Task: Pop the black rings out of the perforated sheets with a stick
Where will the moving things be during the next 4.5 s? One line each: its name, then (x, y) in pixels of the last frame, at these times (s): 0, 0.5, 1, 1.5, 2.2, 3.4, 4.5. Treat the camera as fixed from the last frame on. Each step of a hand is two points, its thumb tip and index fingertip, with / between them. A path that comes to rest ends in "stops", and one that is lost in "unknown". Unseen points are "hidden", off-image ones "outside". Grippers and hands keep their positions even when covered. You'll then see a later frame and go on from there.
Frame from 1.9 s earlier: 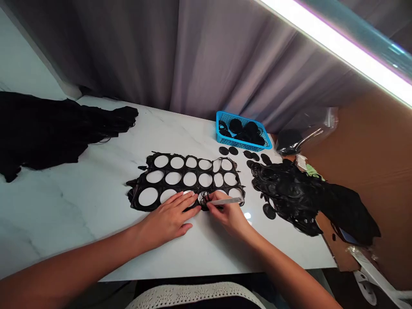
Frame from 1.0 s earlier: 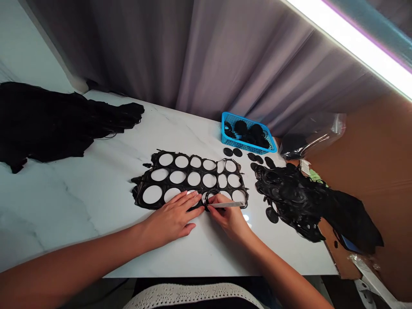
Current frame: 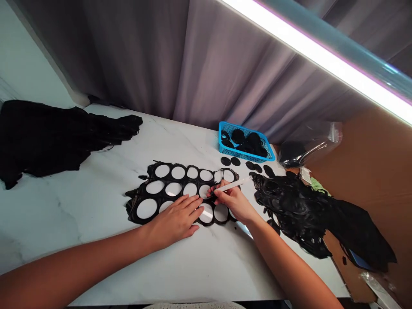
white stick tool: (229, 186) (221, 192) (244, 175) (245, 178) (221, 201) (228, 168) (254, 160)
bunch of thin black rings: (213, 191) (206, 190) (220, 178) (225, 175) (207, 190) (211, 171) (234, 163)
left hand: (199, 223)/(205, 209) (199, 224)/(204, 211) (198, 224)/(204, 211) (198, 223)/(205, 211) (199, 225)/(205, 211) (201, 202)/(207, 191) (199, 203)/(205, 192)
right hand: (214, 189)/(221, 193) (206, 195)/(213, 201) (226, 176)/(232, 179) (225, 181)/(231, 187) (207, 200)/(209, 204) (211, 171)/(218, 175) (237, 158)/(243, 164)

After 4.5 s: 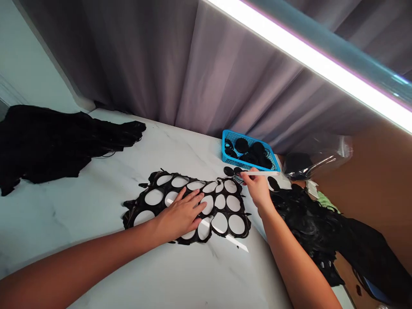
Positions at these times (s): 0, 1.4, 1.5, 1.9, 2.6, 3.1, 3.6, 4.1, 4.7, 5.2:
white stick tool: (260, 173) (258, 138) (261, 146) (240, 195) (256, 203) (257, 201) (211, 185) (208, 187) (240, 158) (208, 204)
bunch of thin black rings: (239, 175) (234, 150) (231, 155) (226, 199) (232, 207) (231, 202) (206, 178) (199, 180) (222, 158) (195, 200)
left hand: (200, 217)/(208, 205) (213, 205)/(221, 192) (213, 196)/(221, 184) (218, 199)/(225, 187) (228, 205)/(226, 189) (215, 204)/(219, 190) (190, 219)/(197, 204) (189, 221)/(197, 206) (188, 222)/(195, 205) (181, 237)/(190, 217)
right hand: (242, 171)/(248, 177) (234, 144)/(244, 146) (240, 150)/(249, 151) (242, 193)/(243, 194) (248, 206)/(251, 211) (247, 202)/(251, 207) (197, 188)/(199, 191) (195, 191)/(198, 195) (221, 161)/(226, 165) (194, 211)/(199, 216)

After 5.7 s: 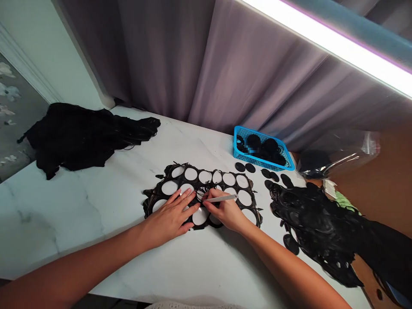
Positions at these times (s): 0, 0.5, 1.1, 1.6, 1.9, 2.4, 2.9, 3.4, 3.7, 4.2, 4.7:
white stick tool: (220, 198) (217, 213) (239, 191) (220, 226) (211, 256) (288, 191) (306, 192) (357, 195) (321, 194) (250, 182) (240, 197)
black perforated sheet: (200, 197) (200, 197) (200, 197) (200, 197) (200, 197) (200, 197) (196, 190) (239, 195) (251, 201) (243, 201) (243, 201)
bunch of thin black rings: (206, 191) (210, 189) (217, 195) (207, 210) (201, 217) (255, 189) (289, 187) (342, 195) (291, 189) (249, 174) (241, 176)
left hand: (193, 222)/(201, 206) (191, 223)/(200, 207) (189, 237)/(197, 224) (188, 245)/(197, 231) (187, 243)/(195, 233) (210, 223)/(215, 217) (253, 197)/(258, 201) (310, 217)/(316, 218) (257, 217)/(263, 212) (226, 214)/(232, 198) (229, 214)/(232, 198)
right hand: (206, 201)/(211, 206) (215, 194)/(213, 199) (218, 198)/(226, 200) (204, 226)/(209, 234) (201, 233)/(202, 241) (267, 185)/(272, 189) (312, 187)/(312, 192) (362, 198)/(365, 202) (295, 187)/(298, 193) (236, 185)/(239, 188) (237, 186)/(233, 183)

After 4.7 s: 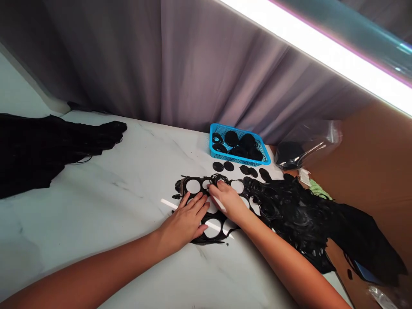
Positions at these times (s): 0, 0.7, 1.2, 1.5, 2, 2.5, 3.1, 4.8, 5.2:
white stick tool: (218, 203) (238, 167) (237, 142) (243, 139) (251, 165) (242, 189) (237, 190) (263, 231) (251, 263)
bunch of thin black rings: (218, 179) (216, 177) (217, 162) (221, 151) (215, 174) (214, 189) (213, 195) (242, 193) (252, 211)
left hand: (207, 223)/(210, 205) (213, 218)/(216, 202) (219, 210)/(225, 192) (218, 210)/(225, 193) (209, 181)/(218, 169) (206, 190)/(206, 179) (202, 186)/(206, 180) (214, 202)/(215, 200) (217, 212)/(216, 201)
right hand: (215, 191)/(210, 188) (220, 173)/(227, 175) (212, 152)/(223, 152) (216, 146)/(228, 147) (232, 164)/(239, 166) (229, 185)/(232, 188) (227, 192)/(228, 193) (222, 215)/(223, 219) (221, 220)/(213, 210)

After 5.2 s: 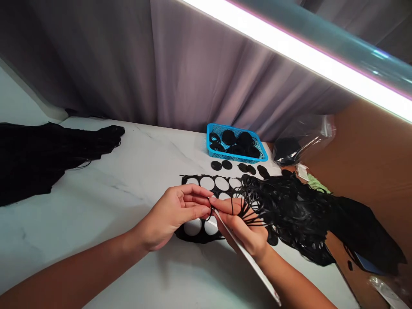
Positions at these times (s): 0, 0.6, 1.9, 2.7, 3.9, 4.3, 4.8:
white stick tool: (248, 257) (256, 203) (254, 226) (249, 225) (370, 220) (225, 187) (206, 186)
bunch of thin black rings: (248, 206) (227, 186) (225, 195) (237, 197) (328, 207) (209, 182) (200, 181)
left hand: (214, 209)/(213, 198) (212, 206)/(212, 191) (208, 205)/(204, 185) (209, 206)/(204, 187) (195, 208)/(200, 196) (188, 225)/(196, 206) (190, 228)/(196, 208)
right hand: (218, 217)/(211, 207) (225, 198)/(229, 206) (215, 214)/(219, 219) (214, 209)/(219, 219) (327, 194)/(333, 205) (207, 190)/(211, 195) (194, 191)/(195, 194)

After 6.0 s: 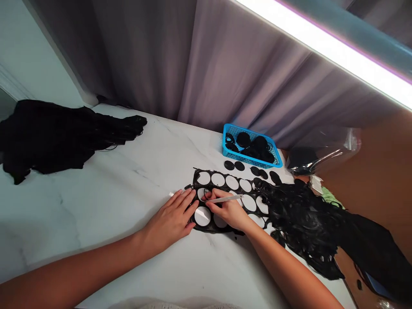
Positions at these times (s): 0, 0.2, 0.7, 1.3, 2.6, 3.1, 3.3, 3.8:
white stick tool: (224, 199) (222, 202) (219, 198) (240, 196) (249, 219) (242, 230) (241, 231) (285, 197)
bunch of thin black rings: (210, 194) (208, 194) (216, 178) (221, 192) (227, 210) (225, 216) (224, 215) (263, 188)
left hand: (195, 219)/(199, 204) (196, 224)/(204, 213) (196, 227)/(203, 215) (214, 233)/(219, 215) (204, 242)/(221, 225) (202, 245)/(221, 228) (201, 244)/(221, 228) (200, 244)/(218, 229)
right hand: (207, 202)/(214, 206) (206, 202)/(212, 206) (218, 188)/(215, 191) (223, 198)/(229, 202) (228, 219)/(236, 225) (224, 226)/(231, 233) (224, 227)/(231, 234) (269, 188)/(272, 196)

